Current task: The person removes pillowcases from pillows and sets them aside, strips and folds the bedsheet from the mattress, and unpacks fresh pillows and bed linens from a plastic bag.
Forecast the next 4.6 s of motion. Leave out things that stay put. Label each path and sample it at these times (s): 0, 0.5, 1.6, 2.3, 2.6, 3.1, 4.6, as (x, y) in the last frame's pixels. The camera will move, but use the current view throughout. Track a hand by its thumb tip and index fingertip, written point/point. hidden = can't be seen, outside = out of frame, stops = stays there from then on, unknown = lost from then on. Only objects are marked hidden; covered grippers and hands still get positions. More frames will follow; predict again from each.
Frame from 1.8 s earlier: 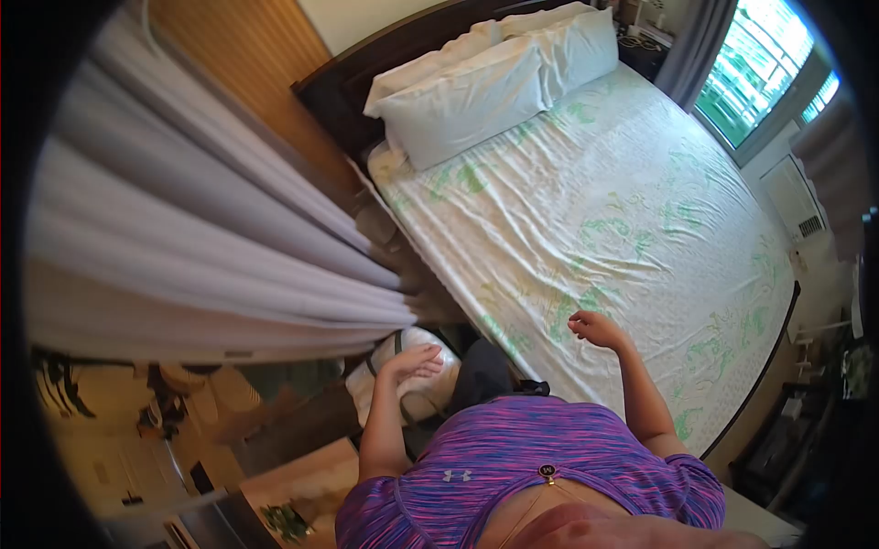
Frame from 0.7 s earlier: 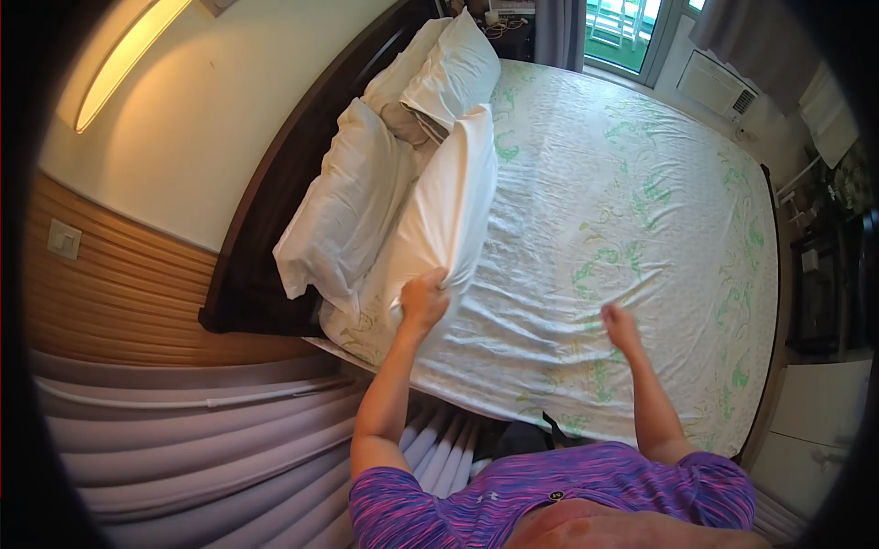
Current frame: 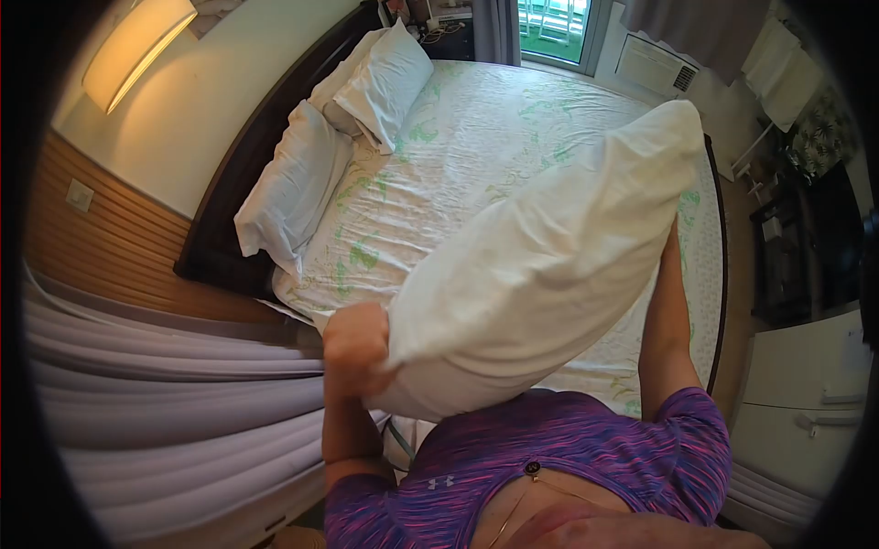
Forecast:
grey pillow in plain white pillowcase: (536, 274) (583, 297) (513, 335) (527, 331) (558, 338) (531, 323) (478, 373)
left hand: (412, 330)/(373, 349) (434, 309)/(429, 309) (392, 303)/(391, 285) (393, 280)/(393, 271) (553, 304)/(556, 290) (507, 280)/(504, 281) (369, 375)/(331, 363)
right hand: (663, 193)/(648, 190) (642, 272)/(650, 263) (586, 317)/(598, 298) (602, 330)/(595, 298) (613, 336)/(610, 328) (605, 331)/(603, 317) (646, 377)/(658, 364)

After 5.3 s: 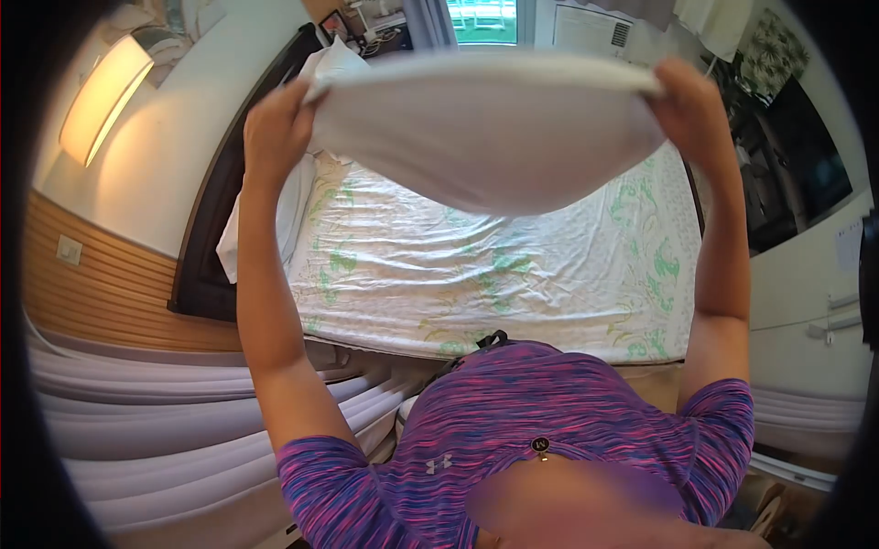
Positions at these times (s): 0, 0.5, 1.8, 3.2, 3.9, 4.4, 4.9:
grey pillow in plain white pillowcase: (488, 130) (493, 250) (497, 241) (486, 187) (486, 187) (518, 271) (536, 258)
white pillow with flanged edge: (286, 213) (286, 213) (286, 213) (375, 259) (372, 250) (408, 279) (395, 245)
left hand: (313, 97)/(312, 82) (431, 356)/(429, 348) (303, 279)/(301, 270) (312, 288)/(306, 286) (356, 260)/(342, 250) (335, 331)/(347, 343) (399, 284)/(389, 284)
right hand: (644, 91)/(657, 81) (557, 354)/(557, 352) (475, 296)/(480, 280) (411, 208)/(419, 193) (444, 197)/(456, 201) (538, 309)/(557, 339) (552, 286)/(556, 286)

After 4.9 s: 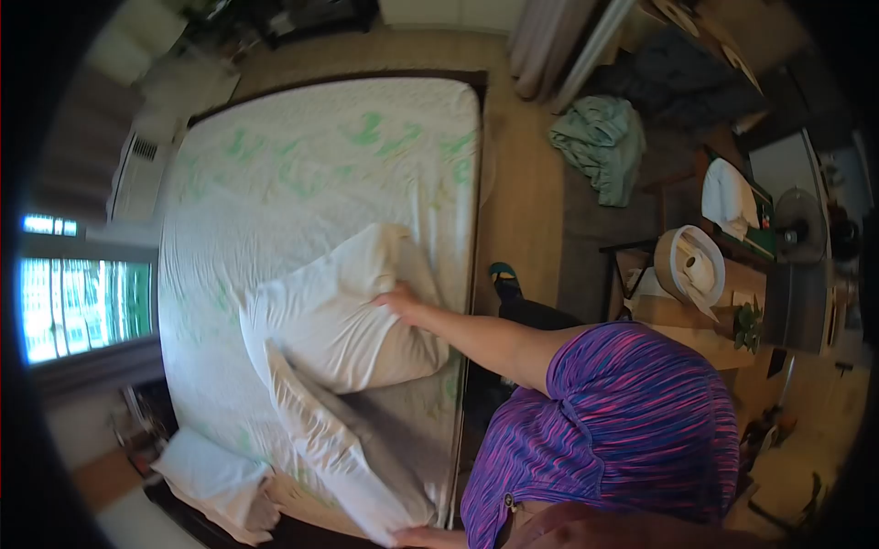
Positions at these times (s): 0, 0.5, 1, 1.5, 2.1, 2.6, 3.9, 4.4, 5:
grey pillow in plain white pillowcase: (343, 313) (567, 148) (662, 93) (614, 47) (538, 6) (543, 25) (547, 39) stops
white pillow with flanged edge: (343, 446) (300, 361) (338, 231) (281, 120) outside outside (505, 22) stops
left hand: (380, 461)/(382, 464) (296, 402)/(287, 426) (335, 212)/(305, 192) (241, 34)/(217, 39) outside outside (486, 98)/(477, 100) (551, 209)/(540, 212) (492, 385)/(486, 390)
right hand: (373, 299)/(375, 290) (596, 133)/(584, 116) (676, 95)/(671, 83) (621, 25)/(618, 19) outside (556, 12)/(562, 15) outside outside (360, 286)/(357, 282)

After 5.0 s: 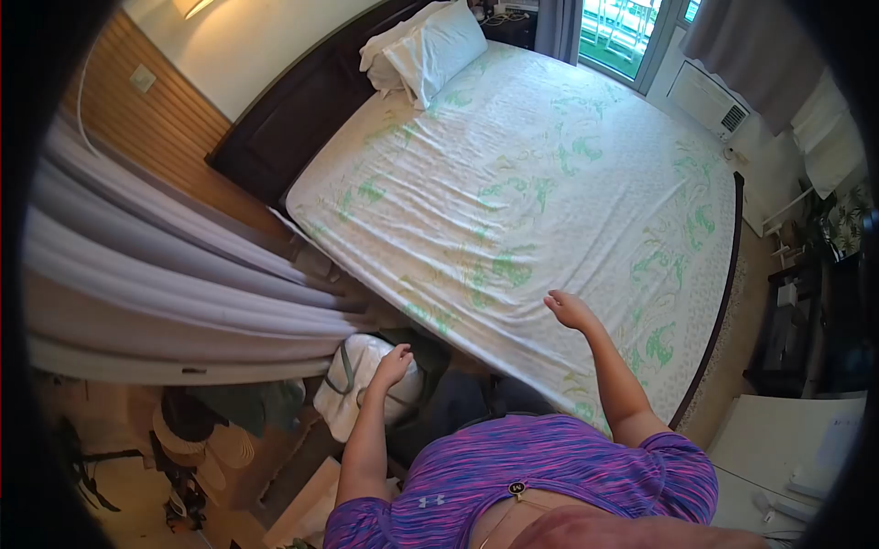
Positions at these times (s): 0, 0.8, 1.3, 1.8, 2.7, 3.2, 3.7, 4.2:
grey pillow in plain white pillowcase: (437, 52) (437, 52) (437, 52) (426, 67) (428, 63) (475, 91) (499, 163) (655, 382)
white pillow with flanged edge: (387, 48) (387, 48) (387, 48) (393, 41) (405, 34) (405, 80) (416, 188) (534, 410)
left hand: (411, 353)/(408, 344) (349, 162)/(351, 164) (373, 58)/(373, 56) (399, 52)/(392, 51) (398, 54)/(398, 54) (421, 139)/(420, 133) (471, 219)/(469, 207) (656, 327)/(656, 297)
right hand: (546, 298)/(550, 294) (454, 176)/(467, 174) (441, 155)/(465, 150) (445, 161)/(467, 156) (444, 160)/(467, 157) (448, 183)/(459, 175) (493, 381)/(501, 387) (671, 477)/(668, 435)

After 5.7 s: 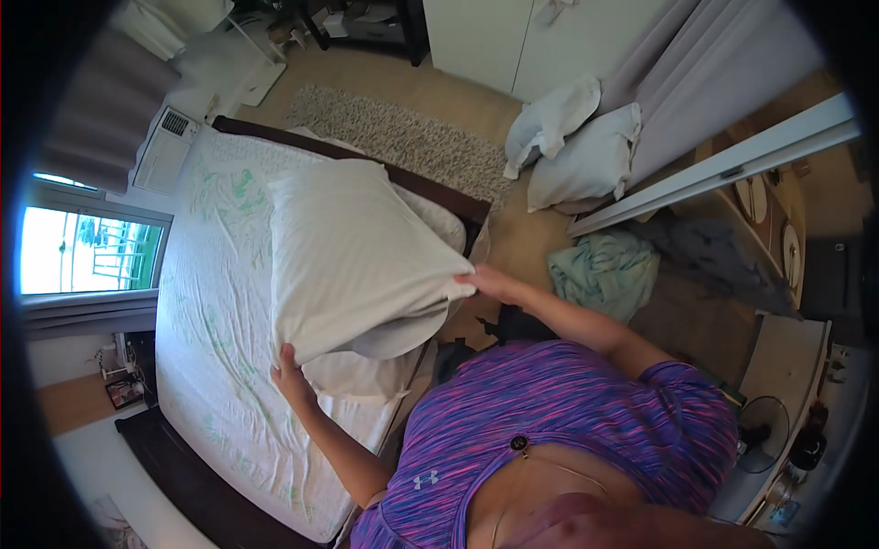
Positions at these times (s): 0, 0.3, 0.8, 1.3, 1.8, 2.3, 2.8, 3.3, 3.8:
grey pillow in plain white pillowcase: (357, 261) (410, 168) (484, 4) (504, 39) (522, 73) (514, 95) stops
white pillow with flanged edge: (364, 373) (364, 373) (364, 373) (364, 373) (364, 373) (337, 289) (321, 301) (254, 319) (318, 171)
left hand: (285, 339)/(287, 340) (273, 243)/(266, 230) outside (491, 84)/(494, 89) (494, 148)/(493, 153) (362, 366)/(367, 388) (328, 331)/(334, 326) (247, 417)/(226, 392) (292, 309)/(265, 270)
right hand: (454, 272)/(454, 283) (514, 96)/(503, 98) outside (543, 13)/(543, 16) (543, 75)/(543, 67) (455, 127)/(430, 154) (456, 58)/(414, 169) (488, 220)/(476, 213) (421, 99)/(406, 122)

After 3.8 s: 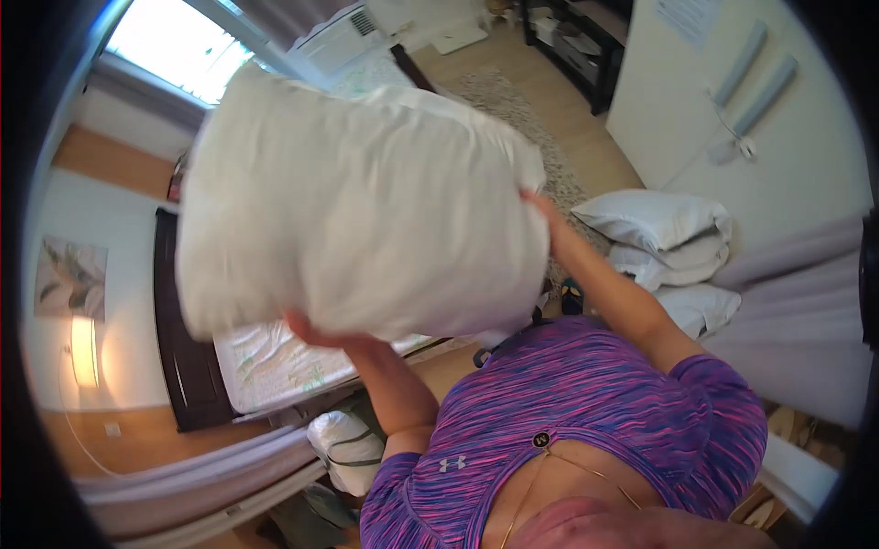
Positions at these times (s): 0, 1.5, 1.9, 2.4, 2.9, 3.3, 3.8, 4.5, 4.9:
white pillow with flanged edge: (364, 213) (703, 246) (689, 236) stops
white bedsheet with green pattern: (282, 364) (282, 364) (282, 364) (282, 364) (282, 364) (282, 364) (295, 315) (243, 289) (195, 374)
left hand: (289, 294)/(295, 252) (477, 266)/(468, 256) (471, 366)/(464, 361) (484, 372)/(474, 366) (479, 470)/(473, 469) (477, 460)/(474, 456) (453, 444)/(450, 439) (378, 403)/(376, 396) (358, 423)/(358, 419)
right hand: (514, 183)/(498, 190) (734, 236)/(742, 228) (694, 192)/(698, 193) (571, 228)/(570, 232) (522, 338)/(516, 335) (510, 302)/(516, 295) (506, 274)/(510, 282) (305, 182)/(312, 189) (399, 277)/(405, 280)

